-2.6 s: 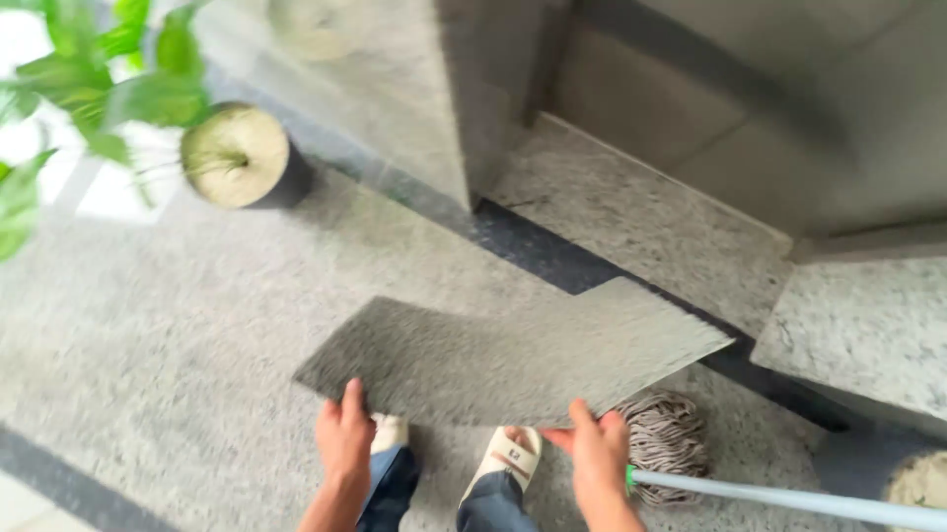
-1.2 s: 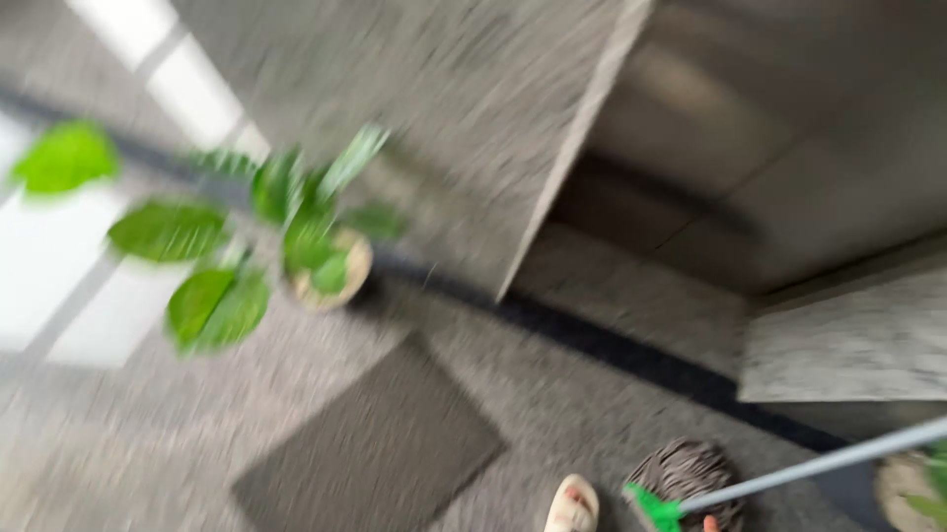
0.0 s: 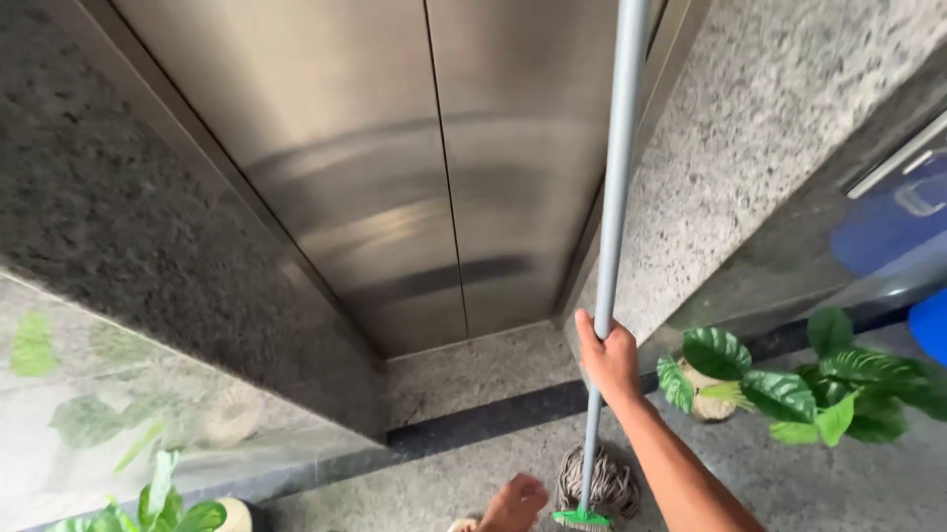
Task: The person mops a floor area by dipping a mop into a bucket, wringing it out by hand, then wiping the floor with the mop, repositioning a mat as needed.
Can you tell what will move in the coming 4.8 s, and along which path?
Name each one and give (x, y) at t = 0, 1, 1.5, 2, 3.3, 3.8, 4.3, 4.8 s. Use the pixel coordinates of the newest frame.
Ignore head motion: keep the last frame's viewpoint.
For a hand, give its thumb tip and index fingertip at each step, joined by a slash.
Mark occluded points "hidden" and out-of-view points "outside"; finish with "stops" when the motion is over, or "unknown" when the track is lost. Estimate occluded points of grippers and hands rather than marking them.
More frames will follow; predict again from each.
string mop with grey handle and green clamp: (605, 318) (541, 329) (618, 400) (751, 478) outside outside outside outside
left hand: (545, 496)/(539, 488) (545, 341)/(534, 327) (614, 404)/(589, 385) (755, 495)/(734, 469) outside outside outside (831, 502)/(802, 495)
right hand: (580, 307)/(588, 340) (802, 181)/(785, 235) unknown

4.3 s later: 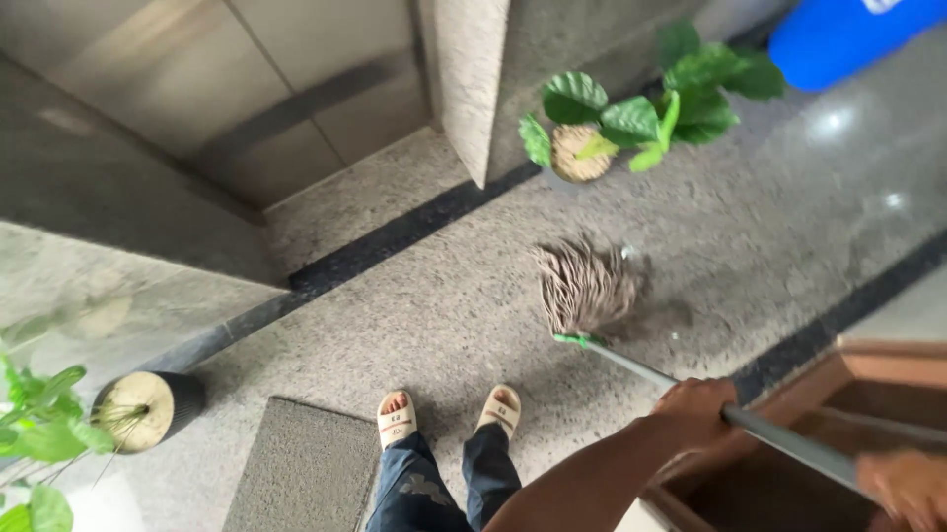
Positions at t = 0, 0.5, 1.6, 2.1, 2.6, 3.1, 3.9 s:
grey rectangular doormat: (306, 473) (306, 473) (306, 473) (306, 473) (306, 473) (306, 473) (261, 510)
string mop with grey handle and green clamp: (718, 408) (670, 168) (637, 85) (615, 131) (665, 213) stops
left hand: (729, 429)/(720, 413) (619, 159)/(607, 173) outside (455, 241)/(453, 238) outside outside outside

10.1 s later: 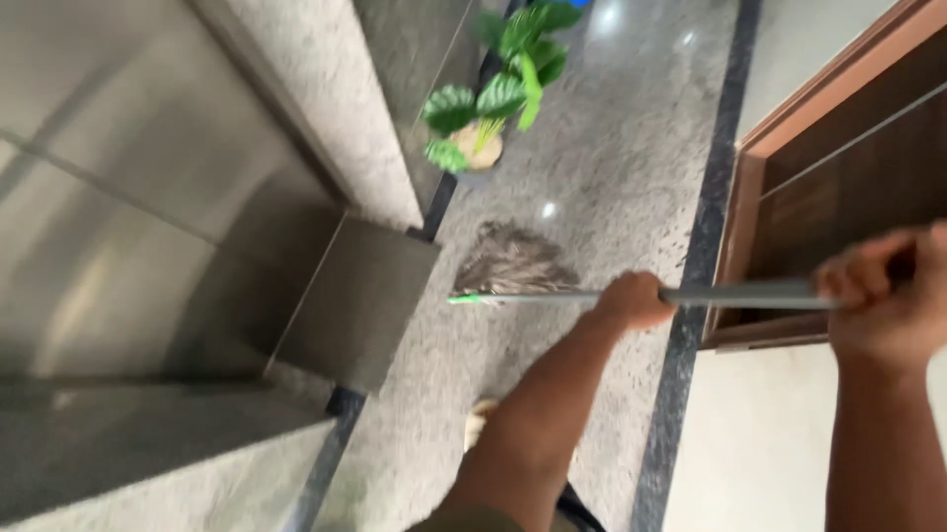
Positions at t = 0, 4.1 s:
string mop with grey handle and green clamp: (644, 297) outside
left hand: (672, 306)/(664, 310) outside/(517, 526)
right hand: (939, 239)/(876, 279) outside

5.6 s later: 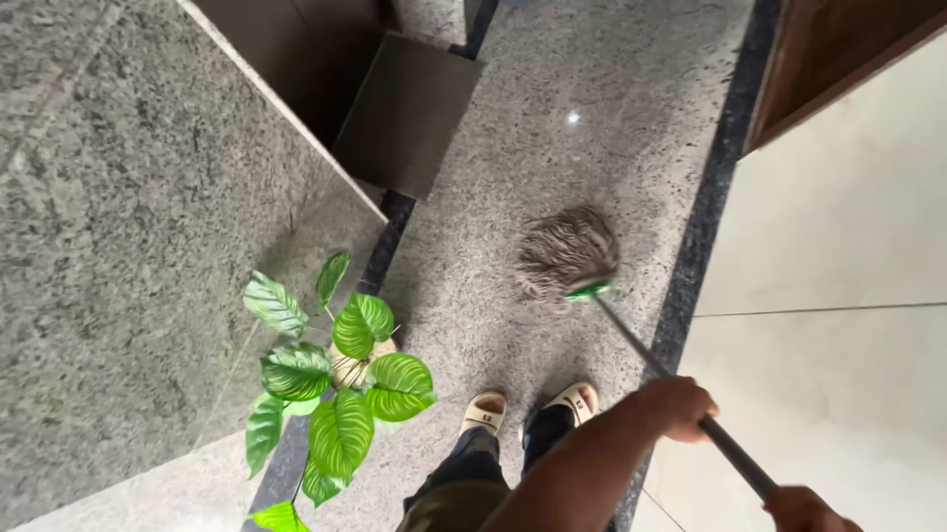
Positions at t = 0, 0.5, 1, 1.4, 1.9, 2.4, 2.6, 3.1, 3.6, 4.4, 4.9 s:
string mop with grey handle and green clamp: (673, 392) (561, 421) outside outside outside outside outside outside outside outside outside
left hand: (708, 440)/(704, 429) (582, 425)/(572, 427) outside outside outside outside outside outside outside outside outside
right hand: (851, 490)/(834, 501) (678, 487)/(668, 528) outside outside outside outside unknown

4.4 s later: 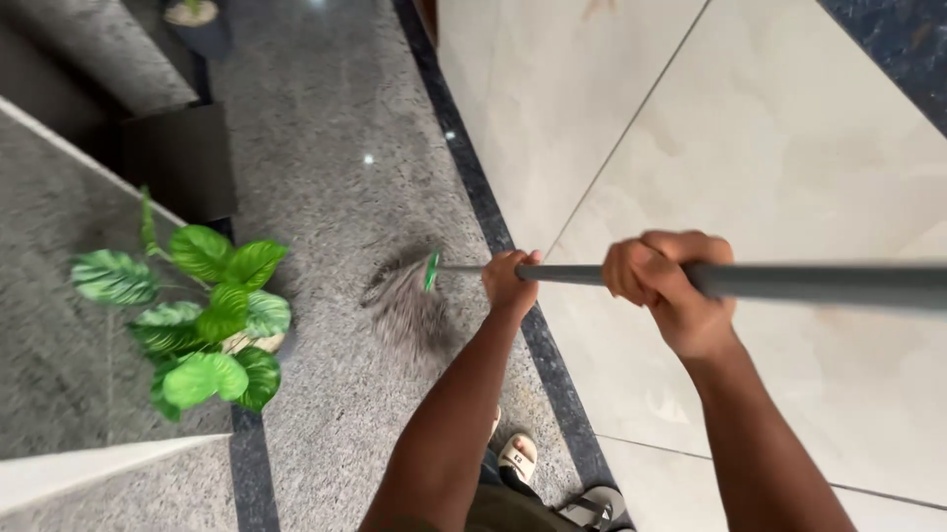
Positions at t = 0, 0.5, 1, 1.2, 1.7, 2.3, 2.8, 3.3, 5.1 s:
string mop with grey handle and green clamp: (525, 272) (617, 350) outside outside outside outside outside outside outside
left hand: (539, 257)/(528, 274) (640, 364)/(630, 374) outside outside outside outside outside outside outside
right hand: (638, 258)/(665, 304) (835, 404)/(850, 464) outside outside outside outside unknown

